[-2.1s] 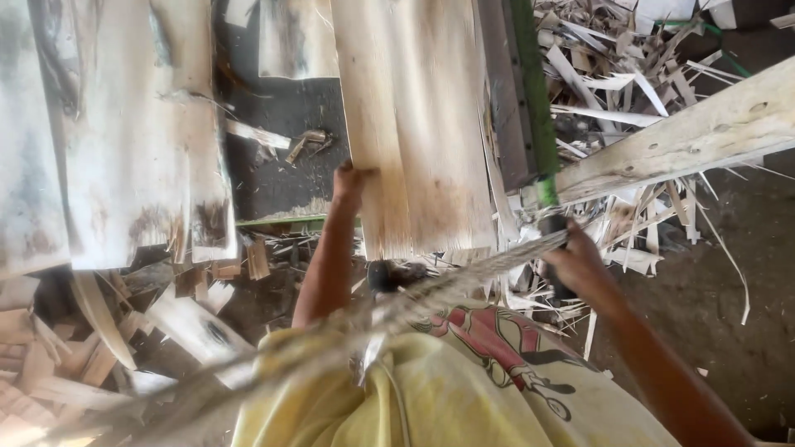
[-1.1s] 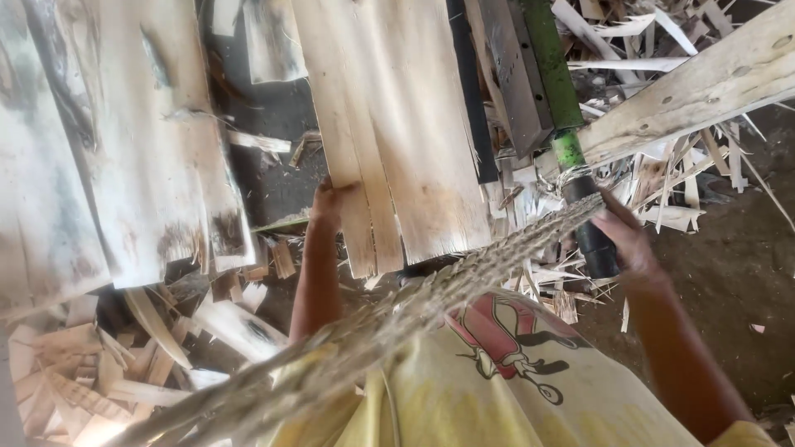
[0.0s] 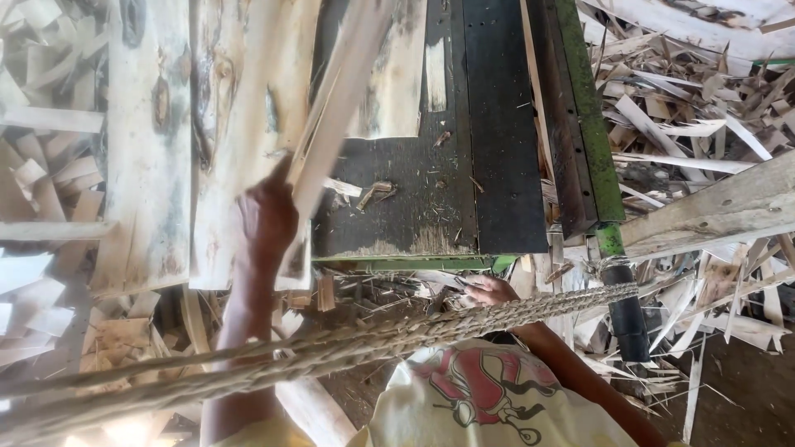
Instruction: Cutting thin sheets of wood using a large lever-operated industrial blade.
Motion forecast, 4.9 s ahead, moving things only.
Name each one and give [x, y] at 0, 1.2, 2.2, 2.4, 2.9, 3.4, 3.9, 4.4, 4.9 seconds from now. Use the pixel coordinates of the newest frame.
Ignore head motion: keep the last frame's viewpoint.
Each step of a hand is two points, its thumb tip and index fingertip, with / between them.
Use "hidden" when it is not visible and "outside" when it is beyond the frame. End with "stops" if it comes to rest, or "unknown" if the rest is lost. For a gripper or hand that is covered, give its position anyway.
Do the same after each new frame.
green cutter blade lever with black handle: [589, 143] [589, 143] [589, 143] [589, 143] [589, 143] [589, 143] [589, 143] [589, 143] [598, 129]
long veneer sheet with large knot hole: [338, 99] [310, 179] [263, 204] [237, 207] [267, 213] [286, 137] [480, 91] [479, 102] [479, 109]
left hand: [284, 181]/[292, 161] [239, 277]/[240, 268] [130, 290]/[122, 269] [224, 270]/[226, 265] [281, 250]/[277, 251] [247, 160]/[231, 129] [434, 199]/[437, 193] [444, 227]/[442, 217] [451, 214]/[448, 203]
right hand: [468, 288]/[468, 280] [464, 220]/[453, 213] [390, 170]/[388, 168] [360, 236]/[356, 231] [516, 246]/[530, 227] [532, 297]/[529, 287] [460, 255]/[455, 257] [623, 281]/[598, 278] [617, 298]/[621, 274]

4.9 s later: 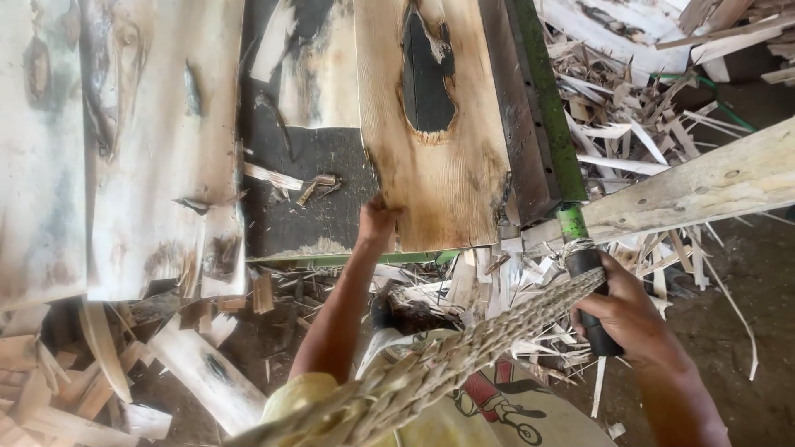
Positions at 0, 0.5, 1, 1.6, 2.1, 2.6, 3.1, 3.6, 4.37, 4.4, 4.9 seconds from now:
green cutter blade lever with black handle: [547, 124] [516, 128] [519, 123] [530, 123] [539, 98] stops
long veneer sheet with large knot hole: [431, 99] [429, 110] [426, 109] [414, 116] [398, 147] [395, 154] [395, 144] [390, 143] [367, 116] [369, 116] [380, 114]
left hand: [404, 207]/[401, 196] [409, 195]/[406, 181] [410, 203]/[405, 185] [390, 213]/[390, 202] [366, 284]/[367, 278] [352, 310]/[346, 309] [354, 288]/[340, 295] [353, 286]/[342, 292] [353, 290]/[353, 287] [353, 289]/[353, 288] [352, 251]/[359, 248]
right hand: [566, 291]/[568, 266] [531, 290]/[534, 260] [533, 287]/[541, 263] [550, 281]/[555, 256] [557, 204]/[566, 171] [431, 128]/[406, 115] [435, 71]/[433, 76] [409, 124]/[414, 117] [410, 61]/[414, 62] [418, 51]/[422, 51] [596, 123]/[597, 120]

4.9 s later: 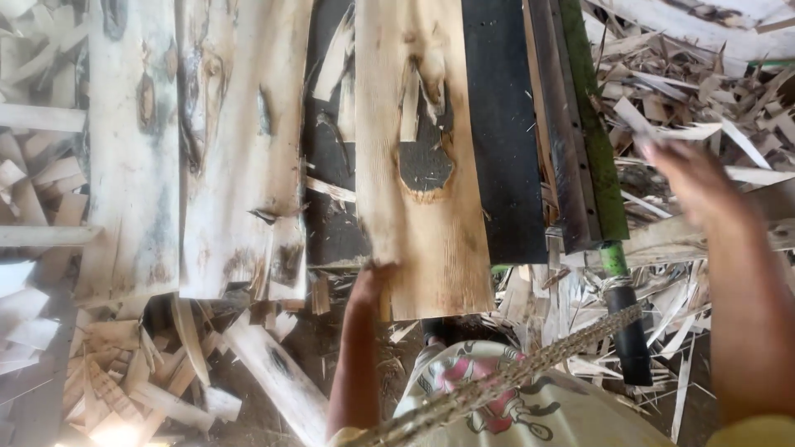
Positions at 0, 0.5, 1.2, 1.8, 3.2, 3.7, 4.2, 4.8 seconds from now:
long veneer sheet with large knot hole: [420, 137] [418, 142] outside hidden hidden hidden hidden hidden
short gray-stained veneer piece: [348, 106] [348, 106] [348, 106] [348, 106] [348, 106] [348, 106] [356, 78] [340, 60]
left hand: [390, 269]/[397, 265] [388, 287]/[384, 287] outside [440, 273]/[432, 246] [255, 272]/[237, 260] [291, 270]/[276, 253] [293, 272]/[276, 254] [290, 281]/[272, 262]
right hand: [646, 145]/[650, 140] [465, 316]/[455, 287] [491, 73]/[479, 74] [490, 313]/[488, 305] [350, 254]/[351, 240] [388, 126]/[420, 117] [401, 132]/[440, 112] [365, 120]/[382, 92]

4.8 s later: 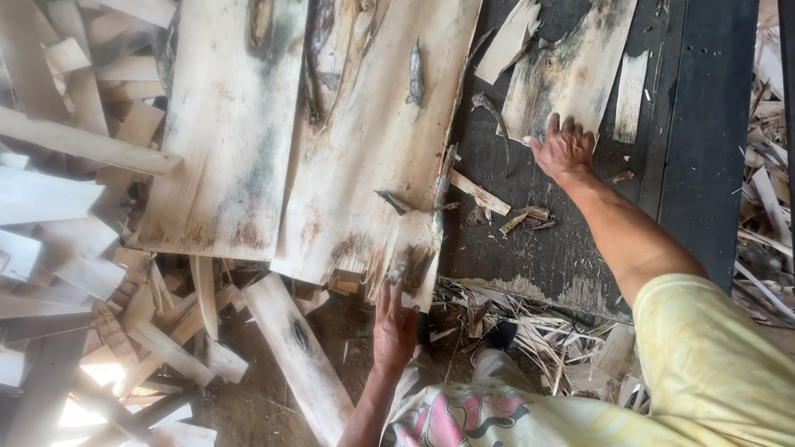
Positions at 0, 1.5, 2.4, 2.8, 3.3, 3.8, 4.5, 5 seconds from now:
green cutter blade lever with black handle: outside outside outside outside [728, 280] outside outside outside
short gray-stained veneer piece: [569, 72] [656, 297] [695, 221] [688, 219] [667, 228] [655, 223] [670, 302] [629, 302]
left hand: [413, 307]/[395, 278] [606, 335]/[602, 319] [675, 286]/[664, 242] [669, 277]/[658, 237] [658, 277]/[650, 237] [640, 292]/[623, 265] [684, 323]/[669, 300] [644, 276]/[633, 261]
right hand: [530, 137]/[559, 111] [700, 396]/[702, 378] outside outside [678, 425]/[714, 404] outside/[780, 440] [708, 432]/[700, 412] [685, 439]/[680, 409]

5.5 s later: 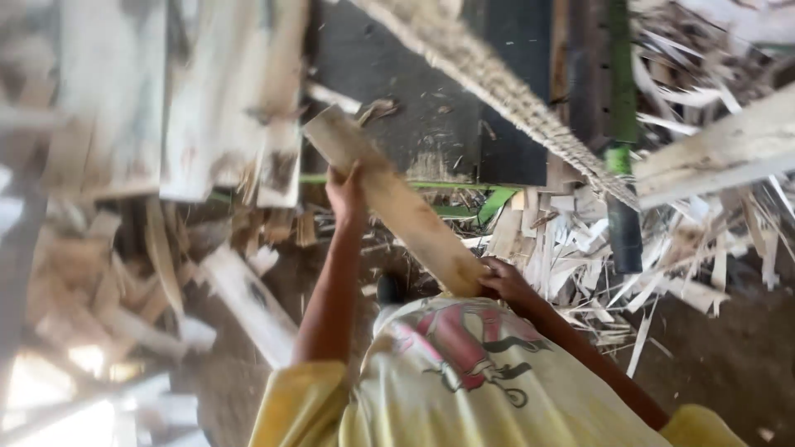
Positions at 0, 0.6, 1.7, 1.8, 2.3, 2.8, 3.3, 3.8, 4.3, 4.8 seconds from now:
short gray-stained veneer piece: [397, 205] [372, 145] hidden hidden hidden hidden hidden hidden hidden hidden
wide veneer sheet with ragged split end: [236, 87] [236, 87] [236, 87] [236, 87] [203, 57] [219, 59] [333, 91] [387, 81] [473, 54] [435, 71]
left hand: [358, 162]/[351, 160] [298, 197]/[302, 186] [247, 192]/[236, 193] [248, 194]/[250, 193] [252, 181]/[252, 180] [242, 188]/[245, 186] [305, 206]/[294, 208] [340, 198]/[343, 187] [365, 119]/[366, 135] [357, 174]/[351, 160]
right hand: [480, 279]/[476, 263] [371, 251]/[372, 233] [361, 160]/[358, 157] [357, 203]/[355, 202] [317, 205]/[323, 195] [316, 164]/[324, 163] [430, 235]/[434, 225] [487, 226]/[488, 224] [496, 201]/[483, 198] [487, 238]/[486, 226]

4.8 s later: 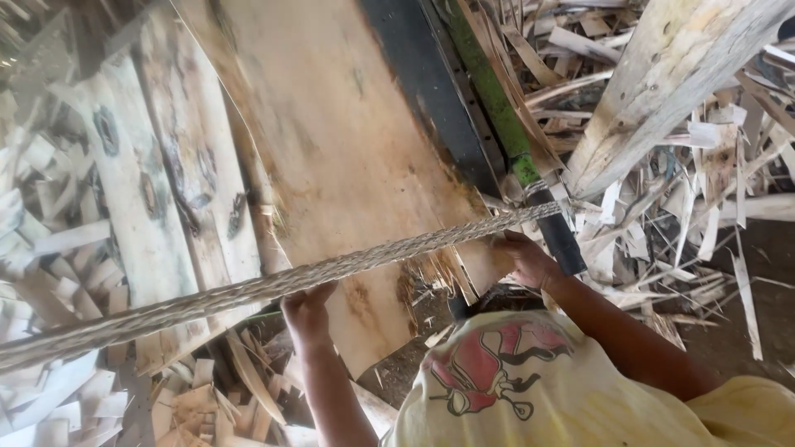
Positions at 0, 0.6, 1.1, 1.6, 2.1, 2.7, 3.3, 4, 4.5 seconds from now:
green cutter blade lever with black handle: [491, 99] [491, 99] [487, 105] [456, 99] [426, 99] [435, 96] [435, 116] [449, 126] [462, 136]
wide veneer sheet with ragged split end: [348, 161] [345, 194] [334, 197] [370, 179] [305, 207] [293, 215] [352, 201] [370, 177] [371, 173]
left hand: [332, 276]/[321, 266] [351, 288]/[344, 284] [352, 285]/[348, 287] [378, 315]/[372, 307] [331, 286]/[369, 281] [352, 323]/[369, 320] [402, 299]/[403, 298] [387, 246]/[390, 241] [393, 236]/[390, 231]
right hand: [495, 257]/[488, 247] [488, 206]/[510, 177] [558, 224]/[562, 215] [546, 266]/[556, 254] [542, 259]/[549, 245] [548, 262]/[555, 256] [545, 286]/[540, 256] [536, 276]/[541, 246] [528, 290]/[537, 265]

